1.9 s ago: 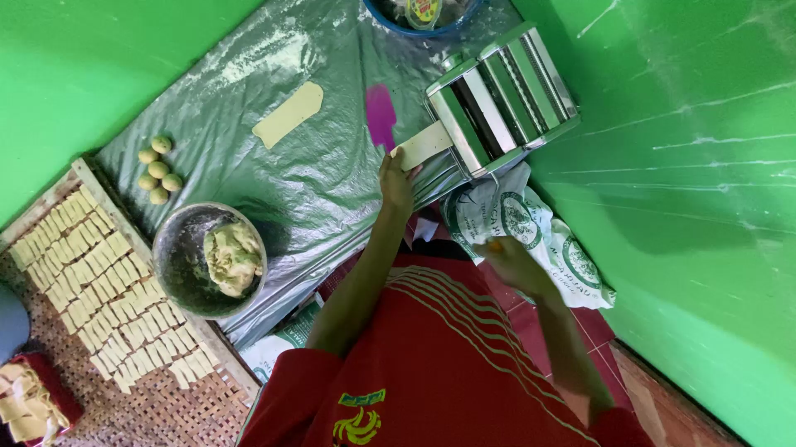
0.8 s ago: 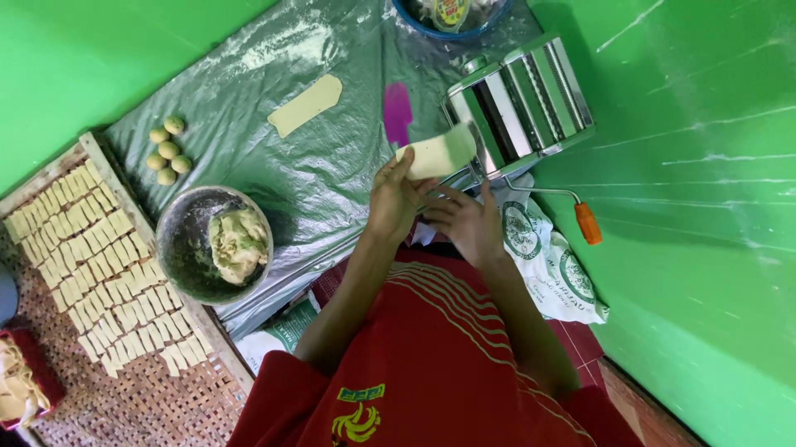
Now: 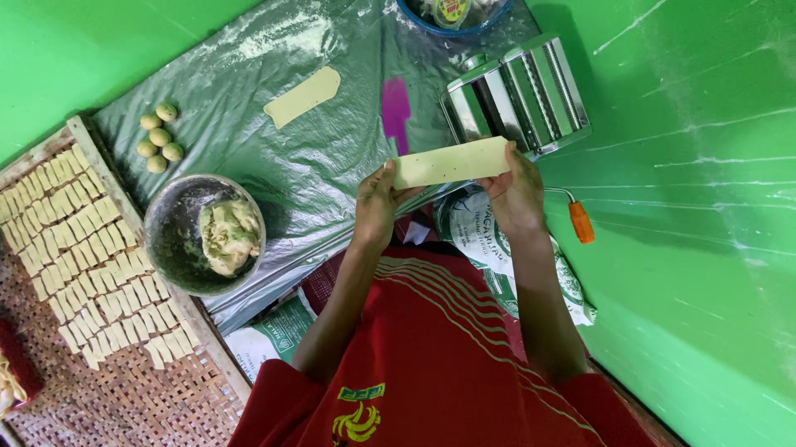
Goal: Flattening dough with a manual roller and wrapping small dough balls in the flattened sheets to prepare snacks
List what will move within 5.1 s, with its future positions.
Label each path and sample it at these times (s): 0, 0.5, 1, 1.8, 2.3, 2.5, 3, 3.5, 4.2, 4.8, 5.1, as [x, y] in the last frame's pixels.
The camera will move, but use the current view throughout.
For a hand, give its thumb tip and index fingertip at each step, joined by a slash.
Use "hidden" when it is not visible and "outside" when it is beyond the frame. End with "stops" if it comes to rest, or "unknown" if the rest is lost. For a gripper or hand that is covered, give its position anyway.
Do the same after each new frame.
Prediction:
flat dough strip: [449, 163] [449, 162] [370, 153] [306, 131] [309, 131] [311, 132] [307, 134] [304, 127] stops
small piece of dough: [165, 112] [165, 112] [165, 112] [165, 112] [165, 112] [165, 112] [165, 112] [165, 112] [165, 112] [165, 112] [179, 120]
left hand: [388, 163]/[407, 164] [405, 173]/[419, 167] [319, 161]/[336, 161] [269, 146]/[263, 145] [320, 152]/[290, 135] [325, 155]/[295, 136] [321, 159]/[284, 146] [324, 161]/[281, 152] [317, 163]/[280, 150] [204, 125]/[190, 105] [190, 124]/[179, 109]
right hand: [514, 140]/[497, 141] [492, 151]/[485, 142] [414, 124]/[412, 125] [343, 108]/[343, 99] [329, 143]/[328, 109] [327, 147]/[327, 110] [328, 146]/[333, 109] [330, 140]/[334, 104] [332, 132]/[336, 101] [341, 129]/[332, 111] [359, 134]/[359, 118]

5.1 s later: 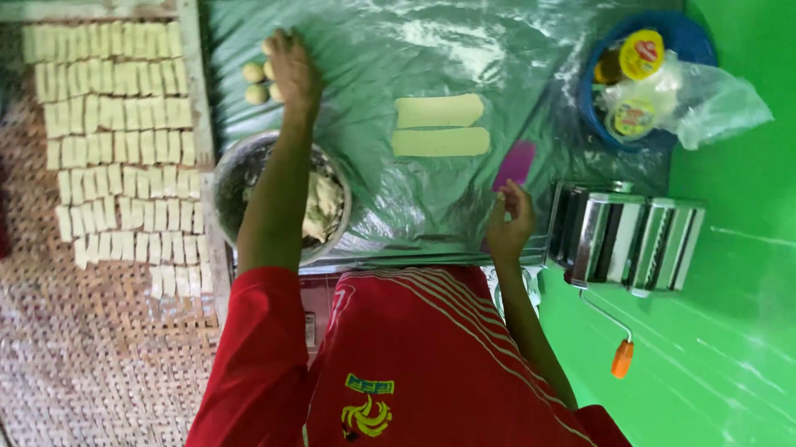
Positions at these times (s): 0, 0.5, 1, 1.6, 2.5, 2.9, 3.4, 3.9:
small piece of dough: [324, 92] [378, 143] [425, 259] [409, 285] [421, 305] [420, 307] [446, 286] [434, 308]
left hand: [299, 54]/[297, 32] [358, 125]/[395, 149] [419, 238]/[434, 257] [408, 278]/[414, 277] [418, 276]/[438, 280] [406, 279]/[414, 309] [443, 264]/[453, 263] [415, 264]/[431, 305]
right hand: [499, 198]/[508, 182] [487, 195]/[486, 184] [456, 256]/[468, 229] [418, 262]/[421, 227] [442, 310]/[443, 277] [454, 303]/[448, 283] [474, 294]/[475, 275] [478, 294]/[473, 279]

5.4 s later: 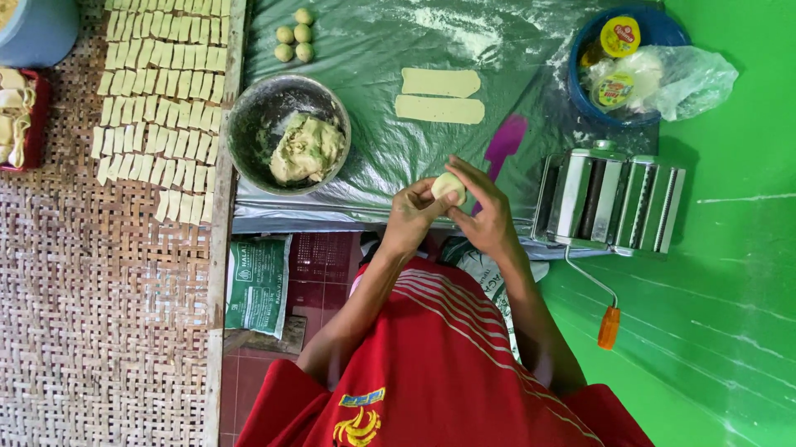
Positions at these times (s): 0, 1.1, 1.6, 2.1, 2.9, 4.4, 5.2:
small piece of dough: [449, 189] [451, 207] [444, 206] [443, 198] [455, 200] [443, 207] [439, 206]
left hand: [459, 193]/[455, 184] [442, 195]/[450, 197] [451, 205]/[448, 200] [453, 211]/[446, 198] [454, 202]/[453, 215] [448, 200]/[448, 204] [464, 213]/[457, 203]
right hand: [445, 202]/[445, 165] [437, 208]/[423, 178] [431, 215]/[416, 184] [428, 207]/[417, 180] [435, 209]/[428, 181] [427, 215]/[414, 185] [430, 216]/[414, 190]

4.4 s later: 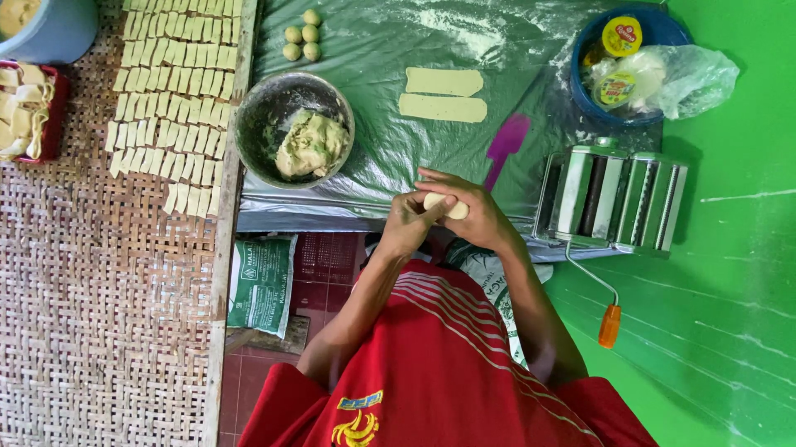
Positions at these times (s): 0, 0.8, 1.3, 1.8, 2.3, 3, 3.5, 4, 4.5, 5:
small piece of dough: [446, 206] [442, 204] [448, 204] [457, 201] [453, 190] [453, 187] [464, 196] [525, 214] [601, 254] [652, 254]
left hand: [452, 199]/[451, 203] [467, 212]/[460, 203] [467, 206]/[460, 208] [461, 205]/[458, 214] [448, 191]/[447, 190] [450, 192]/[441, 183] [466, 203]/[460, 189] [524, 216]/[524, 202] [604, 259]/[603, 252] [654, 259]/[656, 245]
right hand: [431, 214]/[418, 183] [433, 215]/[418, 189] [442, 214]/[424, 186] [447, 217]/[433, 185] [447, 206]/[449, 174] [458, 195]/[460, 190] [463, 207]/[474, 187] [521, 226]/[535, 206] [605, 261]/[617, 254] [672, 256]/[678, 256]

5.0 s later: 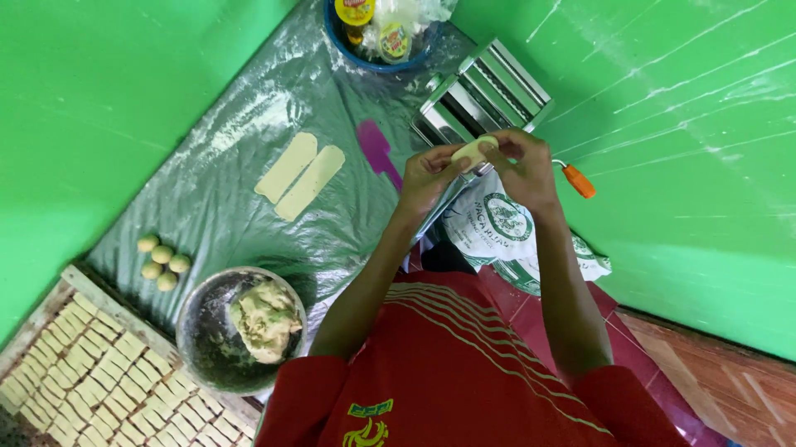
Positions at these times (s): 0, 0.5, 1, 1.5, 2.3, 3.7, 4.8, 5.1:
small piece of dough: [474, 153] [477, 106] [471, 110] [477, 113] [462, 132] [434, 159] [417, 184] [423, 179]
orange-handled pasta roller crank: [578, 181] [578, 181] [564, 178] [523, 197] [565, 201] [552, 182] [522, 187] [522, 185]
left hand: [474, 160]/[468, 146] [462, 123]/[454, 98] [475, 119]/[469, 100] [476, 122]/[473, 105] [432, 141]/[440, 136] [424, 170]/[420, 168] [406, 194]/[402, 191] [405, 190]/[402, 185]
right hand: [481, 145]/[483, 140] [482, 101]/[484, 97] [561, 165]/[574, 147] [507, 203]/[533, 186] [563, 192]/[569, 192] [545, 180]/[550, 187] [512, 185]/[514, 187] [500, 181]/[517, 184]

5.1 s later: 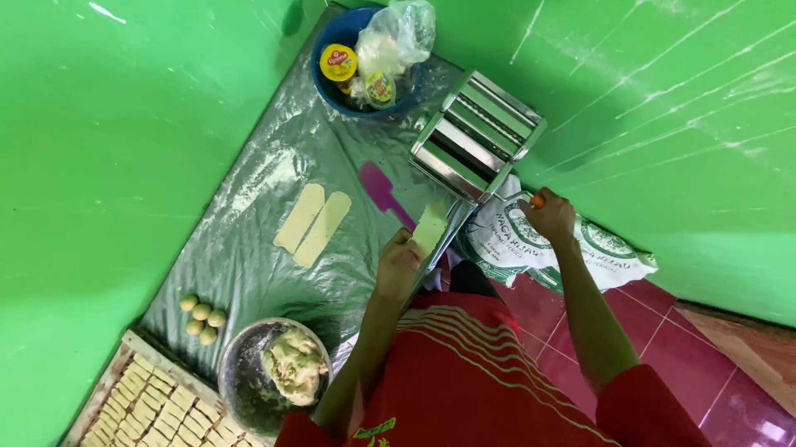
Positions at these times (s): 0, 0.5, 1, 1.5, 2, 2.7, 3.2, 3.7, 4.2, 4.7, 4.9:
small piece of dough: [428, 231] [429, 232] [468, 236] [434, 262] [420, 263] [436, 252] [430, 245] [420, 244] [425, 249] [435, 255] [436, 253]
orange-handled pasta roller crank: [541, 204] [538, 227] stops
left hand: [412, 244]/[410, 239] [409, 245]/[409, 235] [417, 268]/[416, 257] [427, 266]/[433, 248] [412, 262]/[421, 247] [411, 268]/[416, 255] [403, 262]/[413, 245] [413, 261]/[418, 240] [413, 256]/[419, 242] [431, 260]/[425, 244] [430, 258]/[419, 238]
right hand: [517, 203]/[536, 202] [473, 243]/[466, 243] [504, 211]/[494, 202] [441, 259]/[426, 246] [424, 284]/[413, 249] [449, 239]/[454, 229] [444, 244]/[452, 226] [422, 258]/[418, 248] [444, 251]/[440, 233] stops

